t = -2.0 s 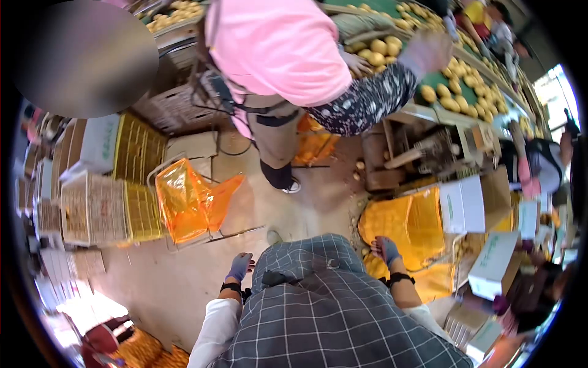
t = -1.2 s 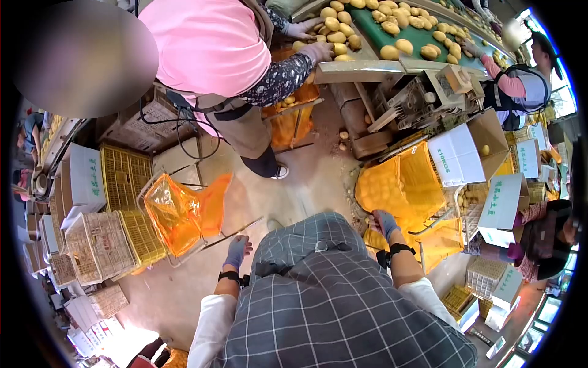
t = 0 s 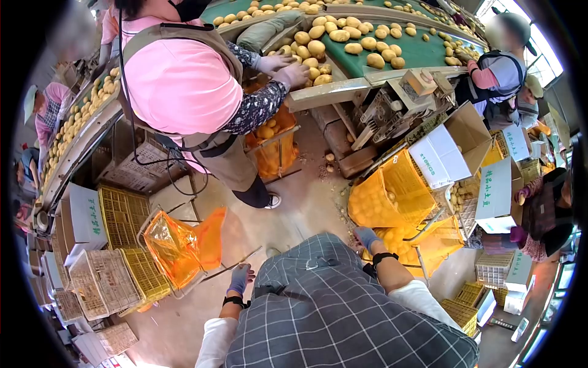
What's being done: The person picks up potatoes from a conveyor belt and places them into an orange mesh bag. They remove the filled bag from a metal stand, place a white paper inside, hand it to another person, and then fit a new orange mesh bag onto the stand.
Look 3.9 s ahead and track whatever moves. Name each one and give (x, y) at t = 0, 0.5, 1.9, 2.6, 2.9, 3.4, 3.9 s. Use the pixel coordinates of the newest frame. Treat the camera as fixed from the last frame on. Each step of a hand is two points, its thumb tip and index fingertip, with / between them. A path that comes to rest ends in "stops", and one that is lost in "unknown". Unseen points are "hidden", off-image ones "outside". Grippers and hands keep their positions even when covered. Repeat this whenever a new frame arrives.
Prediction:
left hand: (249, 265)/(250, 267) (250, 266)/(251, 267) (246, 273)/(247, 275) (263, 262)/(263, 263) (268, 278)/(267, 280) (255, 213)/(255, 215) (252, 235)/(251, 236)
right hand: (353, 232)/(355, 235) (343, 239)/(342, 245) (354, 237)/(354, 238) (372, 226)/(371, 230) (379, 230)/(380, 232) (374, 234)/(371, 237) (379, 248)/(377, 249)

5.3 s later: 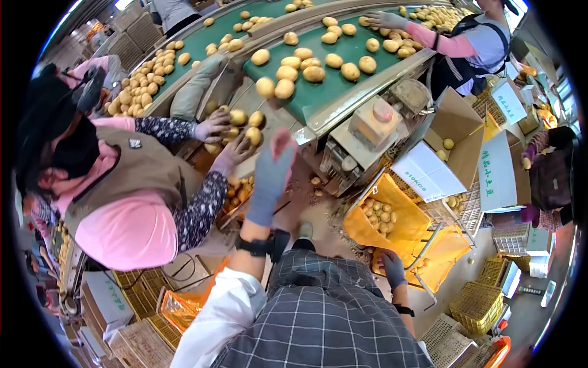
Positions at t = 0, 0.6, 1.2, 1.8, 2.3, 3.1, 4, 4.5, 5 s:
round yellow potato: hidden hidden hidden hidden (286, 67) (294, 106) (416, 226) hidden hidden
left hand: (292, 144)/(288, 133) (322, 51)/(323, 57) (324, 73)/(316, 73) (311, 106)/(306, 114) (292, 69)/(288, 67) (277, 99)/(302, 91) (329, 208)/(340, 203) (322, 214)/(331, 208) (314, 219)/(322, 213)
right hand: (382, 256)/(381, 253) (383, 269)/(382, 266) (387, 256)/(386, 253) (390, 275)/(388, 273) (393, 273)/(391, 271) (397, 261)/(396, 256) (438, 213)/(424, 203) (387, 265)/(387, 267) (387, 276)/(384, 276)

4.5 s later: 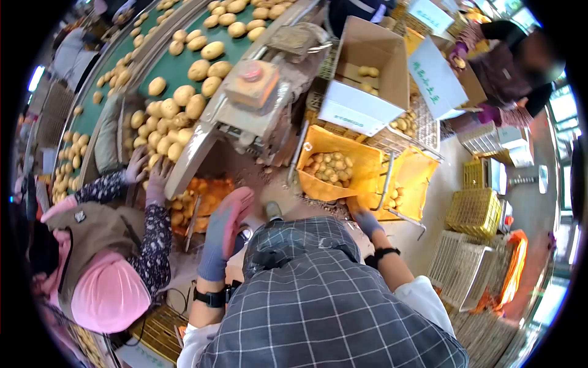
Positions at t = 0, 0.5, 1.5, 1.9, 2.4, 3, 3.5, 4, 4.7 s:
round yellow potato: hidden hidden (180, 83) (193, 89) (166, 100) hidden hidden hidden hidden
left hand: (236, 203)/(246, 191) (237, 209)/(245, 199) (183, 146)/(187, 139) (206, 90)/(198, 86) (153, 94)/(179, 85) (103, 39)/(114, 30) (197, 167)/(197, 157) (207, 166)/(207, 156) (197, 165)/(185, 154)
right hand: (354, 215)/(355, 216) (360, 225)/(357, 225) (360, 229)/(358, 227) (363, 230)/(360, 230) (367, 233)/(364, 233) (358, 229)/(355, 226) (365, 222)/(361, 221) (360, 226)/(357, 224) (357, 228)/(355, 225)

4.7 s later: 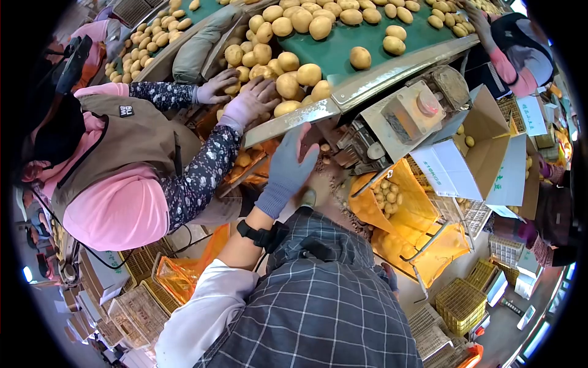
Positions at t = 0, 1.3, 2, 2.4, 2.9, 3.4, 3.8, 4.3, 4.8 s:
orange mesh bag of potatoes: (250, 164) (250, 164) (250, 164) (250, 164) (226, 146) (242, 184) (310, 264) (329, 321) (293, 339)
metal bag stand: (246, 175) (246, 175) (246, 175) (240, 172) (224, 159) (237, 202) (311, 286) (318, 338) (301, 356)
left hand: (316, 146)/(306, 124) (274, 229)/(267, 217) (243, 217)/(234, 204) (213, 164)/(210, 159) (205, 112)/(200, 113) (217, 155)/(216, 154) (287, 253)/(281, 247) (309, 335)/(308, 330) (309, 356)/(311, 351)
right hand: (384, 267)/(382, 263) (358, 235)/(352, 234) (246, 165)/(244, 168) (244, 167)/(239, 171) (247, 171)/(244, 175) (272, 206)/(274, 215) (340, 267)/(343, 275) (363, 305)/(365, 311) (274, 330)/(270, 319)

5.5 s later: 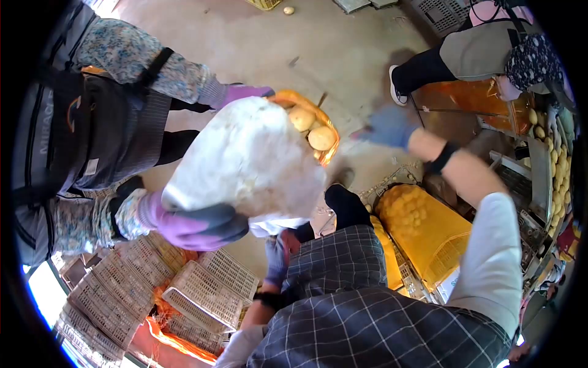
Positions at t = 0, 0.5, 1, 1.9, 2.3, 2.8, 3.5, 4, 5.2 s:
metal bag stand: (318, 152) (294, 169) (315, 155) (292, 162) (289, 149) (328, 147) (341, 115) (327, 115) (327, 115)
empty orange mesh bag: hidden hidden hidden hidden hidden hidden hidden (170, 367) outside
left hand: (284, 228)/(293, 242) (282, 251)/(276, 246) (284, 245)/(287, 255) (284, 244)/(287, 254) (283, 242)/(288, 252) (285, 210)/(281, 213) (227, 301)/(230, 300) (207, 340)/(215, 337) outside
right hand: (366, 130)/(380, 133) (373, 116)/(381, 116) (355, 97)/(364, 100) (350, 102)/(360, 97) (308, 79)/(316, 76) (420, 109)/(419, 104) (389, 175)/(387, 186) (271, 216)/(273, 224) (216, 283)/(216, 283)

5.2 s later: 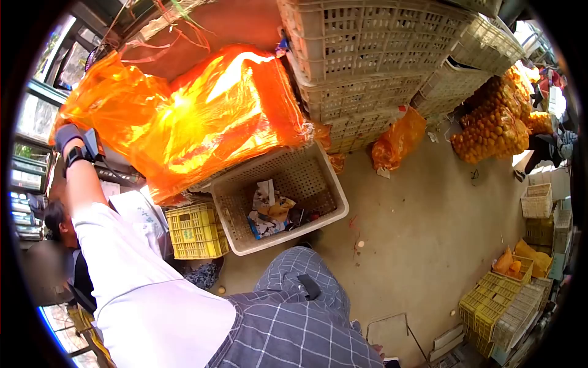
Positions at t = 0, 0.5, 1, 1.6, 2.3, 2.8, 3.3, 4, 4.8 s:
empty orange mesh bag: (124, 106) hidden hidden (430, 316) outside outside outside outside outside

